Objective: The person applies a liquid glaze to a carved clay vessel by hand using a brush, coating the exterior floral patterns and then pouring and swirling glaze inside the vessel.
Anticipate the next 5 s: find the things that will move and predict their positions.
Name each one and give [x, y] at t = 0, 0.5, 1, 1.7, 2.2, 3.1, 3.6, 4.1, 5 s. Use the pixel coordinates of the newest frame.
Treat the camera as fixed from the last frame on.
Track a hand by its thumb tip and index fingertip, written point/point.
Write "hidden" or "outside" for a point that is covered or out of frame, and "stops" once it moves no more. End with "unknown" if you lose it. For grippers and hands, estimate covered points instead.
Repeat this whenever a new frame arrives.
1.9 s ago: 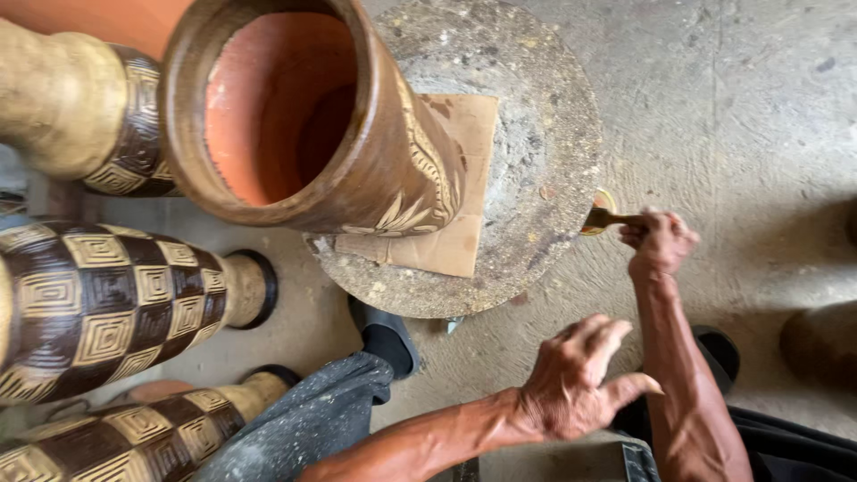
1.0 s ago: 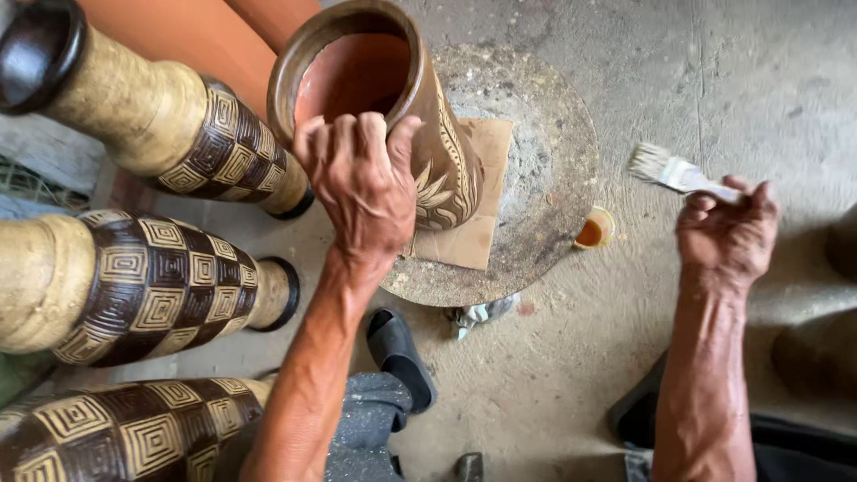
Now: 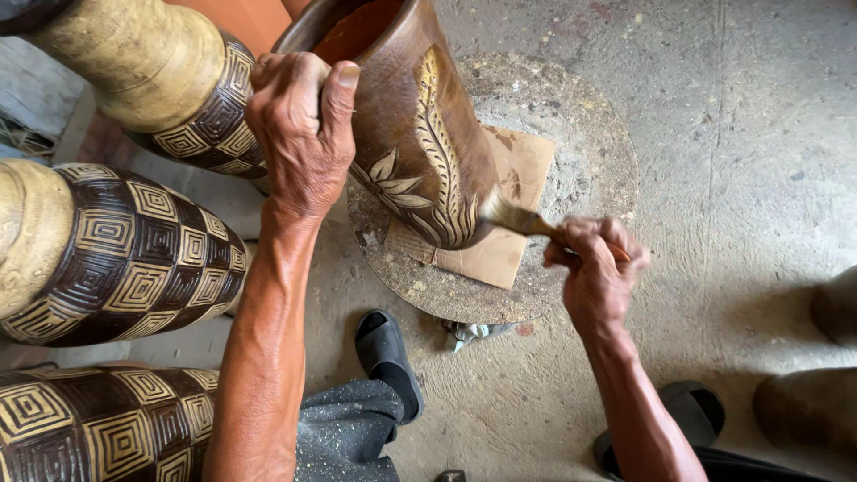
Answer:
carved brown cylindrical clay vase: [408, 127] [407, 130] [384, 122] [344, 131] [355, 131] [362, 125] [365, 127] [376, 129] [384, 121]
flat paintbrush with orange-tipped handle: [542, 228] [534, 114] [529, 208] [386, 113] [427, 88] [433, 204] [453, 212] [471, 239] [471, 259]
left hand: [350, 63]/[322, 106] [344, 67]/[321, 108] [282, 75]/[280, 118] [251, 98]/[277, 132] [255, 102]/[281, 124] [261, 93]/[277, 125] [267, 98]/[285, 113] [292, 90]/[309, 99] [285, 78]/[309, 84]
right hand: [579, 221]/[577, 241] [596, 109]/[587, 153] [559, 191]/[553, 213] [452, 141]/[441, 125] [463, 93]/[435, 114] [471, 226]/[443, 229] [482, 225]/[461, 233] [491, 255]/[485, 265] [488, 276]/[478, 280]

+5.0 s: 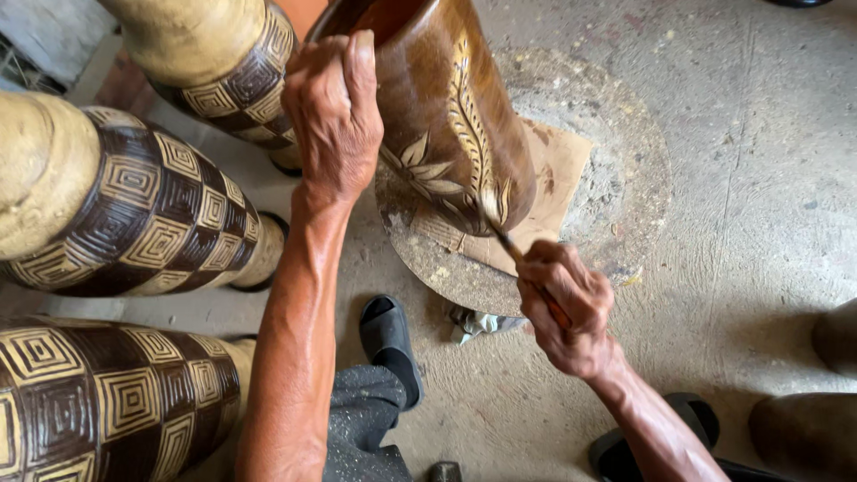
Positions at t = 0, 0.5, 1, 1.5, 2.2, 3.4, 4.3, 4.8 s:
carved brown cylindrical clay vase: [439, 107] [444, 111] [449, 110] [449, 114] [485, 107] [510, 120] [507, 115] [507, 93]
flat paintbrush with orange-tipped handle: [513, 252] [511, 260] [522, 278] [517, 292] [602, 210] [725, 117] [685, 154] [608, 141]
left hand: [353, 52]/[368, 62] [344, 30]/[352, 44] [346, 20]/[352, 61] outside/[335, 56] [451, 74]/[437, 106] [464, 130]/[455, 138] [472, 106]/[458, 127] [469, 50]/[458, 58]
right hand: [529, 271]/[519, 274] [527, 284]/[521, 282] [543, 296]/[529, 291] [543, 300]/[526, 303] [629, 228]/[620, 223] [814, 80]/[761, 129] [701, 190]/[694, 191] [604, 163]/[595, 150]

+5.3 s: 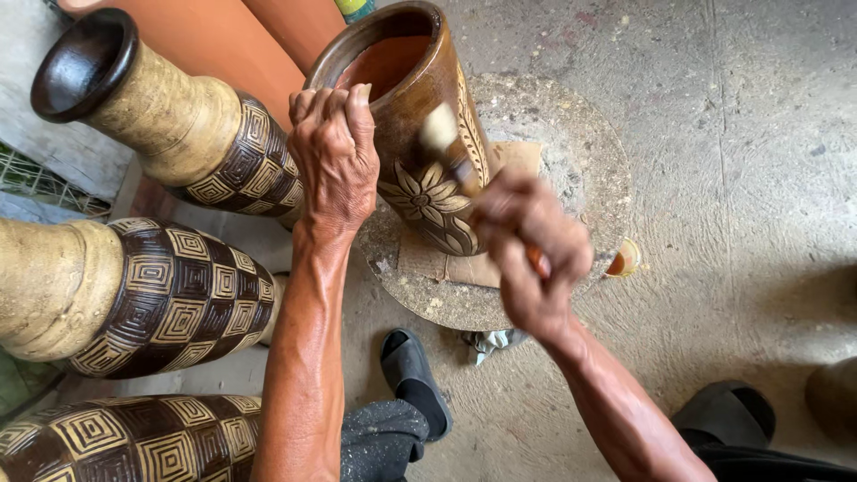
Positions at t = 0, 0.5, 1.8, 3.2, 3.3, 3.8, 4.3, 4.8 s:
carved brown cylindrical clay vase: [415, 131] [414, 127] [427, 143] [433, 141] [439, 139] [472, 140] [461, 154] [452, 159]
flat paintbrush with orange-tipped handle: [475, 187] [477, 235] [471, 262] [516, 246] [478, 290] [790, 261] [634, 257] [637, 260]
left hand: [357, 94]/[363, 106] [349, 77]/[354, 88] [345, 60]/[355, 90] [359, 63]/[369, 84] [363, 53]/[373, 90] [485, 167]/[456, 189] [440, 198]/[423, 206] [425, 205]/[409, 225]
right hand: [543, 195]/[498, 216] [513, 222]/[490, 224] [509, 246]/[502, 250] [532, 261]/[519, 268] [505, 298]/[497, 301] [832, 253]/[838, 270] [641, 248]/[639, 248] [645, 250]/[635, 252]

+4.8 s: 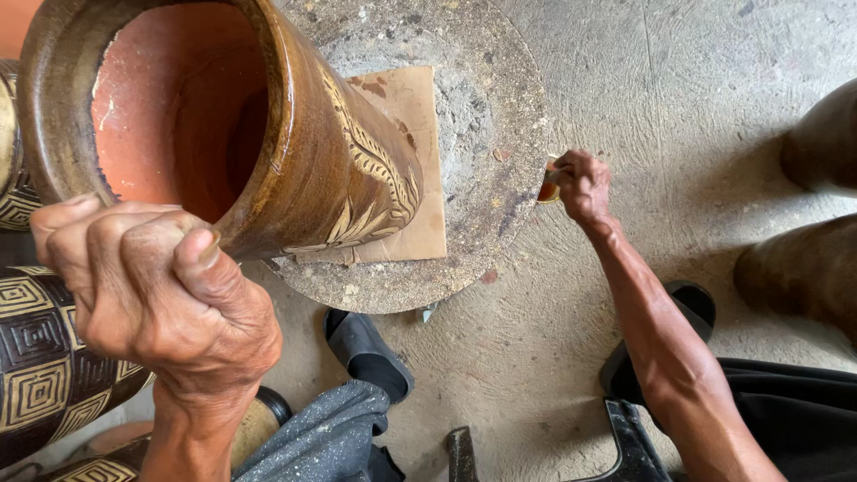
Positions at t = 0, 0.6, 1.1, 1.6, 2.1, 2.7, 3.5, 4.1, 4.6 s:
carved brown cylindrical clay vase: [241, 141] [230, 145] [198, 155] [203, 151] [213, 152] [213, 152] [219, 144] [220, 115] [196, 93]
flat paintbrush with orange-tipped handle: [558, 177] [572, 180] [637, 169] [438, 213] [531, 218] [578, 171] [460, 163] [330, 314] [350, 209]
round speckled turntable: [378, 145] [378, 145] [359, 159] [361, 164] [348, 163] stops
left hand: [181, 247]/[206, 259] [185, 236]/[199, 231] [151, 253]/[126, 226] [105, 231]/[112, 187] outside outside/[149, 438] [111, 313]/[14, 176] [106, 195]/[53, 144] [23, 131]/outside
right hand: [565, 163]/[555, 168] [606, 172]/[612, 181] [698, 179]/[676, 189] [553, 233]/[543, 230] [583, 221]/[581, 235] [697, 198]/[661, 198] [528, 214]/[495, 233] [424, 324]/[406, 354] [394, 220]/[366, 241]

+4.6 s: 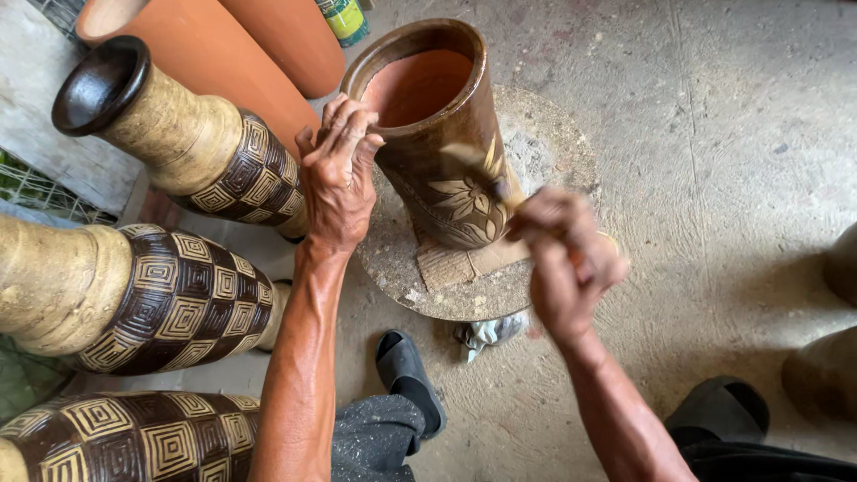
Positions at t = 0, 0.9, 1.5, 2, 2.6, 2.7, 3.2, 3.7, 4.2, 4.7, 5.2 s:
carved brown cylindrical clay vase: [431, 137] [439, 123] [443, 122] [440, 124] [440, 125] [438, 125] [444, 125] [446, 126] [450, 119] [439, 119] [448, 140]
flat paintbrush with orange-tipped handle: [512, 201] [544, 168] [493, 225] [524, 194] [534, 205] [503, 243] [547, 252] [557, 246] [545, 239] [565, 198] [563, 193]
left hand: [382, 133]/[374, 119] [385, 86]/[382, 82] [384, 74]/[379, 69] [380, 71]/[374, 72] [383, 70]/[376, 69] [380, 66]/[373, 67] [382, 65]/[375, 61] [388, 66]/[382, 60] [385, 72]/[382, 71] [394, 102]/[391, 94] [415, 156]/[404, 139]
right hand: [534, 212]/[517, 219] [560, 185]/[539, 192] [532, 228]/[509, 226] [549, 215]/[535, 224] [558, 223]/[546, 221] [533, 252]/[518, 254] [563, 251]/[554, 258] [574, 249]/[567, 253] [565, 251]/[555, 251] [575, 213]/[562, 209] [575, 215]/[563, 214]

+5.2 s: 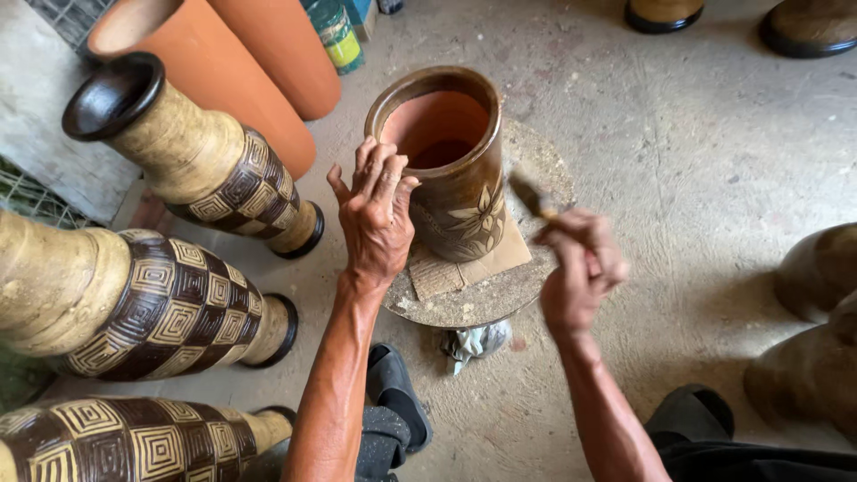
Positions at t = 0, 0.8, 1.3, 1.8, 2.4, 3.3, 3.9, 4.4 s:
carved brown cylindrical clay vase: [445, 163] [444, 172] [441, 168] [447, 160] [449, 148] [459, 149] [467, 150] [465, 156]
flat paintbrush with orange-tipped handle: [546, 212] [572, 234] [531, 203] [574, 76] [523, 80] [586, 156] [537, 219] [680, 250]
round speckled turntable: [466, 222] [466, 221] [460, 223] [453, 220] [445, 212] [463, 217] stops
left hand: [414, 177]/[405, 161] [435, 303]/[404, 282] [446, 307]/[413, 289] [464, 302]/[433, 296] [470, 299]/[440, 292] [482, 299]/[443, 292] [491, 304]/[449, 294] [492, 304]/[455, 300]
right hand: [557, 232]/[547, 230] [602, 247]/[599, 246] [571, 210]/[556, 214] [607, 33]/[590, 62] [526, 77]/[533, 89] [611, 174]/[601, 171] [561, 235]/[546, 238] [703, 249]/[699, 252]

